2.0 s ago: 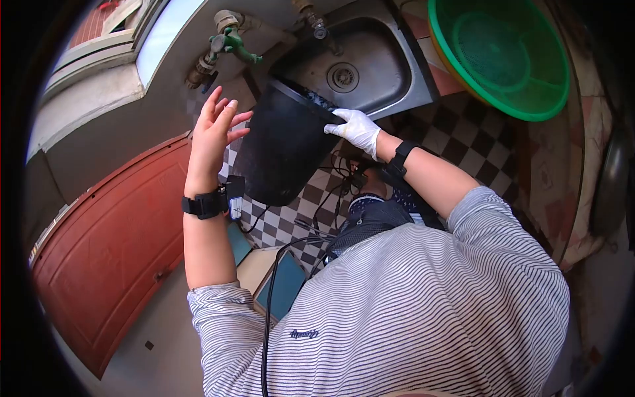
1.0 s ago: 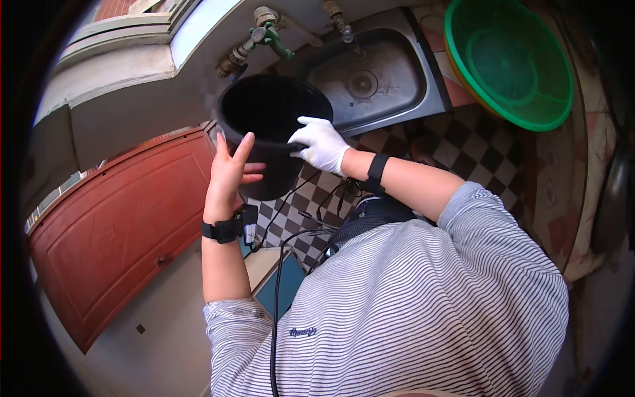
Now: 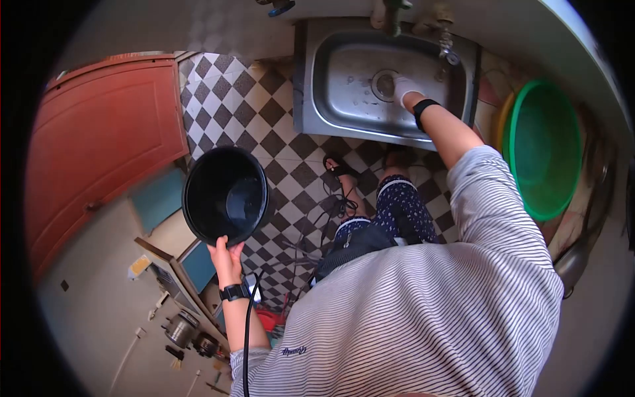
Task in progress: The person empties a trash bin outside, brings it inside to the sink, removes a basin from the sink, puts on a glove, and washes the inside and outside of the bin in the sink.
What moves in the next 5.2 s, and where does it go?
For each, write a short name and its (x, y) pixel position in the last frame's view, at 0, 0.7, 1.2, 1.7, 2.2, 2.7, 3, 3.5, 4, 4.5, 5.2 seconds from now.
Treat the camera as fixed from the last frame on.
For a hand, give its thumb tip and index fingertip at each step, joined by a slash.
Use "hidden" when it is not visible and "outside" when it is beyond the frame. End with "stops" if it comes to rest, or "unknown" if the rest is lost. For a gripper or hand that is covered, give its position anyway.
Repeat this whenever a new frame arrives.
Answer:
black plastic trash bin: (227, 196) (247, 202) (249, 200) (251, 191) (253, 191) (253, 192) (252, 194) (251, 203) (212, 184) (272, 293) (307, 174)
left hand: (225, 233)/(217, 226) (242, 241)/(236, 234) (243, 239)/(238, 232) (244, 232)/(239, 223) (245, 233)/(239, 223) (244, 233)/(238, 223) (246, 235)/(240, 227) (247, 241)/(241, 234) (207, 226)/(196, 208) (247, 168)/(238, 130) (280, 144)/(274, 116)
right hand: (394, 82)/(393, 80) (381, 104)/(373, 99) (395, 85)/(396, 85) (393, 77)/(393, 82) (395, 79)/(397, 88) (391, 84)/(393, 85) (394, 92)/(393, 92) (369, 59)/(372, 57) (427, 84)/(426, 94) (461, 59)/(469, 42) (405, 69)/(408, 46)

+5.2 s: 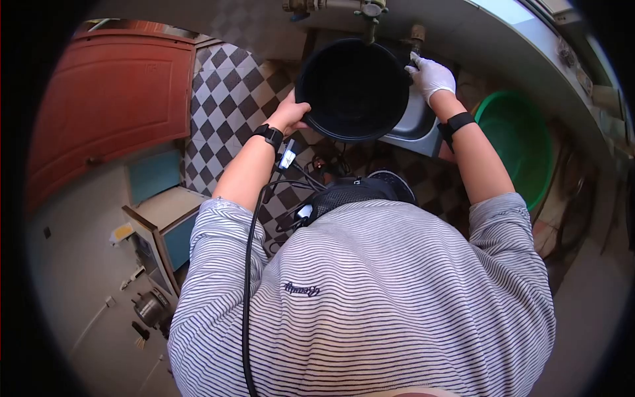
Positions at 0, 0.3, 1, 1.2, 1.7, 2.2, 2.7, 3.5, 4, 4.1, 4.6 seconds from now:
black plastic trash bin: (353, 90) (348, 85) (337, 81) stops
left hand: (311, 104)/(308, 86) (310, 102)/(304, 87) (200, 254)/(199, 249) (219, 281)/(219, 278) (274, 289)/(277, 289) (224, 284)/(228, 281) (212, 281)/(216, 282) (119, 293)/(118, 293) (116, 265)/(114, 264) (116, 265)/(115, 265) (178, 275)/(178, 270)
right hand: (408, 65)/(412, 52) (405, 65)/(411, 48) (202, 113)/(206, 104) (161, 158)/(164, 153) (112, 242)/(114, 242) (104, 239)/(110, 242) (105, 239)/(107, 241) (103, 242)/(102, 248) (102, 234)/(99, 235) (104, 229)/(100, 227) (160, 237)/(153, 218)

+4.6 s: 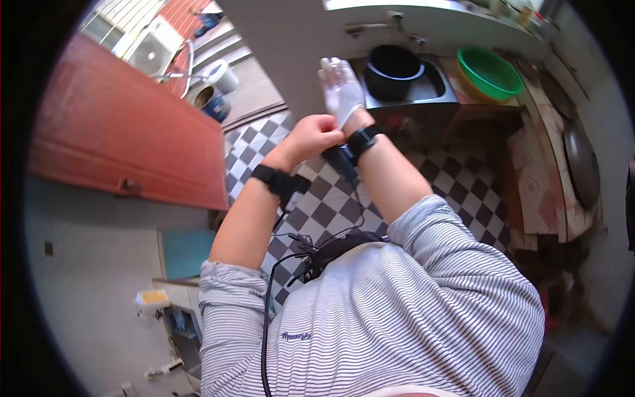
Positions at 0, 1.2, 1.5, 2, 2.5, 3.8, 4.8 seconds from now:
black plastic trash bin: (393, 71) (398, 67) (406, 60) (410, 49) (416, 55) (394, 57) (401, 55)
left hand: (343, 134)/(338, 137) (389, 81)/(389, 83) (397, 71)/(387, 66) (401, 48)/(384, 46) (396, 44)/(394, 42) (378, 40)/(379, 39) (379, 62)/(372, 48)
right hand: (348, 60)/(336, 56) (426, 53)/(422, 55) (417, 65)/(411, 63) (413, 72)/(413, 79) (413, 85)/(403, 78) (403, 84)/(396, 80) (408, 92)/(397, 77)

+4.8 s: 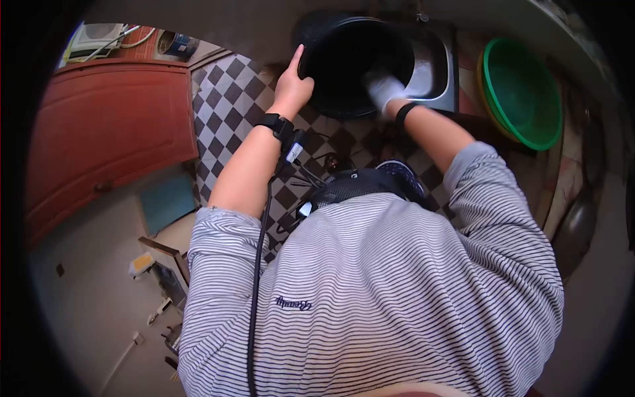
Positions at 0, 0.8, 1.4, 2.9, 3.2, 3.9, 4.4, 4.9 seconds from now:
black plastic trash bin: (354, 66) (357, 64) (353, 69) (347, 58) (321, 81) (343, 80) (350, 110) (355, 128)
left hand: (307, 78)/(304, 44) (301, 68)/(314, 29) (304, 73)/(313, 36) (281, 57)/(282, 22) (269, 74)/(272, 47) (292, 92)/(281, 63) (303, 123)/(299, 89) (305, 129)/(304, 99)
right hand: (369, 107)/(360, 76) (334, 81)/(333, 73) (344, 99)/(351, 93) (333, 94)/(347, 75) (357, 105)/(345, 88) (320, 115)/(331, 113) (324, 85)/(332, 79) (339, 98)/(345, 91)

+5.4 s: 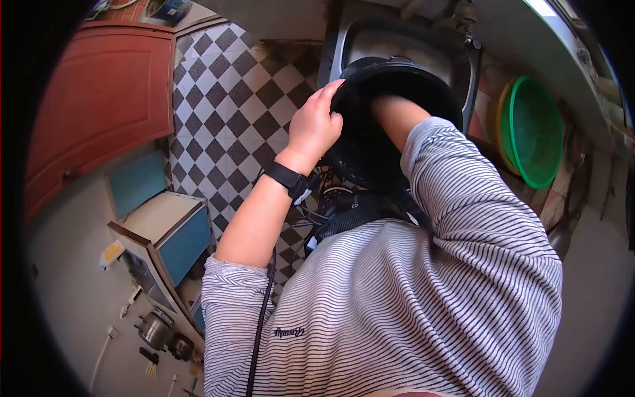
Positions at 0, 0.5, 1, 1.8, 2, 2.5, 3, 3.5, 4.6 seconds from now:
black plastic trash bin: (389, 121) (400, 128) (406, 130) (407, 89) (399, 81) (352, 67) (374, 69) (385, 64) (377, 59)
left hand: (334, 109)/(341, 78) (346, 108)/(355, 79) (350, 103)/(360, 78) (348, 84)/(346, 52) (336, 77)/(335, 40) (314, 95)/(348, 77) (355, 86)/(376, 85) (363, 85)/(382, 87) (337, 88)/(368, 82)
right hand: (357, 91)/(362, 85) (365, 97)/(370, 91) (362, 108)/(366, 100) (386, 35)/(373, 35) (364, 33)/(344, 38) (363, 90)/(358, 62) (374, 41)/(369, 24) (392, 26)/(390, 18) (388, 73)/(407, 63)

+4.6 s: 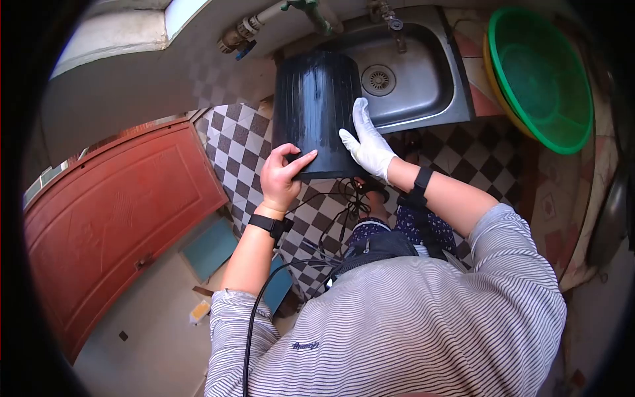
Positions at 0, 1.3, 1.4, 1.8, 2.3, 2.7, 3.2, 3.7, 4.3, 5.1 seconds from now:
black plastic trash bin: (317, 115) (315, 111) (314, 113) (296, 127) (311, 118) (315, 117) (316, 129) (321, 118) (317, 114) (324, 110)
left hand: (294, 167)/(314, 150) (274, 156)/(261, 135) (268, 141)/(257, 130) (270, 147)/(233, 135) (309, 160)/(301, 145) (320, 166)/(317, 159) (290, 162)/(291, 146) (318, 160)/(316, 143) (321, 154)/(321, 138) (327, 158)/(326, 143)
right hand: (339, 120)/(359, 91) (326, 117)/(371, 96) (321, 121)/(369, 98) (341, 88)/(358, 48) (339, 71)/(345, 54) (330, 77)/(330, 62) (307, 156)/(287, 133) (297, 130)/(287, 107) (356, 95)/(359, 68) (325, 123)/(317, 96)

